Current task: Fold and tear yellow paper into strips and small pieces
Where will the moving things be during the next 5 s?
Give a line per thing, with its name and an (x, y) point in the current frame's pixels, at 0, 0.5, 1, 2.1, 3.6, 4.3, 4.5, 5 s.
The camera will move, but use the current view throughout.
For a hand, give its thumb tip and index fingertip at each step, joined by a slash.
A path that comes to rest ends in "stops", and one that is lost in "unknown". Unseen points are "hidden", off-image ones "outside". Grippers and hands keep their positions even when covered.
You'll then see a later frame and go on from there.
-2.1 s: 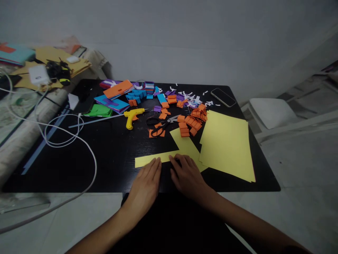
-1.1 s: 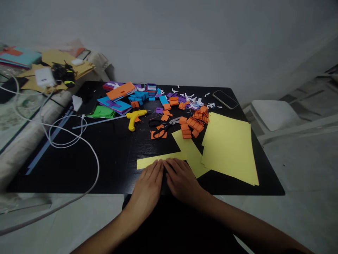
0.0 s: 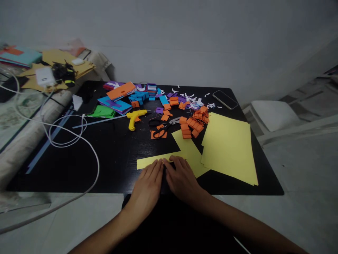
left hand: (155, 179)/(165, 164) (153, 174)/(159, 165) (145, 173)/(153, 166) (145, 171)/(152, 167) (144, 170)/(153, 166) (144, 171)/(153, 165) (144, 170)/(153, 164) (139, 173)/(150, 164)
right hand: (168, 171)/(163, 160) (167, 170)/(163, 160) (161, 166)/(158, 166) (161, 166)/(160, 169) (160, 169)/(154, 163) (171, 169)/(162, 161) (173, 168)/(165, 160) (173, 169)/(166, 161)

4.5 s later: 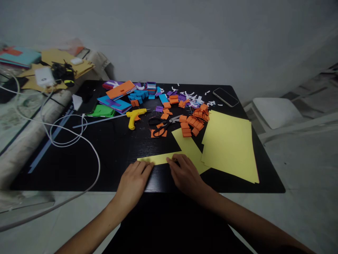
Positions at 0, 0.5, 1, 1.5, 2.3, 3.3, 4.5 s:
left hand: (144, 169)/(153, 163) (140, 171)/(150, 162) (132, 172)/(139, 164) (168, 178)/(169, 161) (151, 178)/(150, 164) (151, 177)/(150, 164) (148, 170)/(151, 168)
right hand: (173, 167)/(166, 159) (173, 167)/(166, 159) (174, 167)/(166, 159) (173, 167)/(166, 160) (158, 172)/(152, 162) (184, 162)/(181, 156) (166, 168)/(165, 169)

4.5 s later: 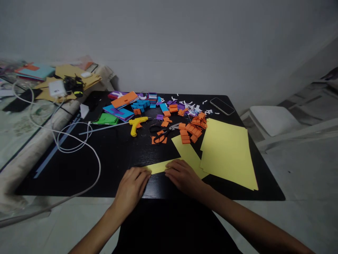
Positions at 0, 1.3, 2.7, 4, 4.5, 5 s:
folded yellow paper strip: (162, 167) (152, 184) (146, 187) (147, 192) (145, 194) (146, 195)
left hand: (149, 176)/(151, 174) (162, 173)/(158, 177) (163, 167)/(159, 176) (164, 163)/(162, 170) (163, 164)/(160, 172) (164, 166)/(161, 172)
right hand: (166, 174)/(165, 175) (164, 161)/(164, 161) (165, 165)/(163, 163) (165, 167)/(164, 163) (166, 168)/(166, 166) (166, 169)/(165, 167)

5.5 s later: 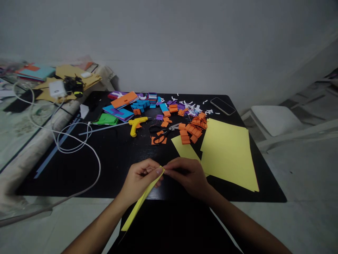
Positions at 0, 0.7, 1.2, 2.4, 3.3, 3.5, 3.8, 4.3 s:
folded yellow paper strip: (143, 198) (145, 197) (147, 196) (151, 187) (155, 181) (163, 166) (162, 157) (172, 156)
left hand: (163, 168)/(161, 174) (164, 169)/(161, 175) (164, 168)/(162, 174) (166, 166)/(163, 170) (166, 170)/(164, 175) (160, 171)/(158, 175) (146, 158)/(145, 160) (168, 139)/(164, 141)
right hand: (164, 172)/(163, 171) (164, 172)/(163, 171) (164, 170)/(165, 172) (169, 162)/(170, 164) (167, 159)/(170, 165) (179, 149)/(180, 155) (186, 152)/(187, 156) (166, 142)/(163, 149)

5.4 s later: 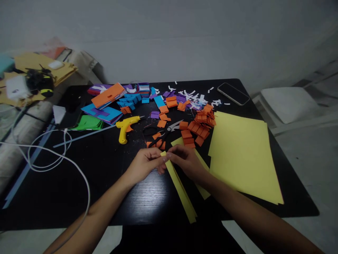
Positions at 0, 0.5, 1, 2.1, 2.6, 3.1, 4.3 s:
folded yellow paper strip: (178, 185) (180, 186) (178, 186) (184, 187) (185, 186) (186, 186) (180, 179)
left hand: (171, 158)/(165, 164) (173, 160)/(167, 165) (171, 157)/(166, 166) (167, 157)/(167, 154) (167, 158)/(168, 156) (166, 158)/(167, 158) (160, 149)/(159, 155)

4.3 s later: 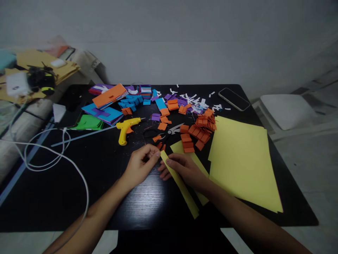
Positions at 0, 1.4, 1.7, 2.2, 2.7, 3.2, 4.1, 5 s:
folded yellow paper strip: (180, 183) (164, 176) (160, 174) (160, 168) stops
left hand: (160, 152)/(159, 158) (156, 170)/(156, 174) (154, 172)/(155, 176) (149, 170)/(153, 170) (151, 175)/(157, 172) (153, 176)/(156, 174) (153, 176)/(158, 173) (152, 176)/(159, 172)
right hand: (165, 160)/(163, 165) (169, 180)/(174, 186) (166, 173)/(164, 174) (168, 168)/(165, 172) (168, 171)/(166, 176) (167, 172)/(167, 177) stops

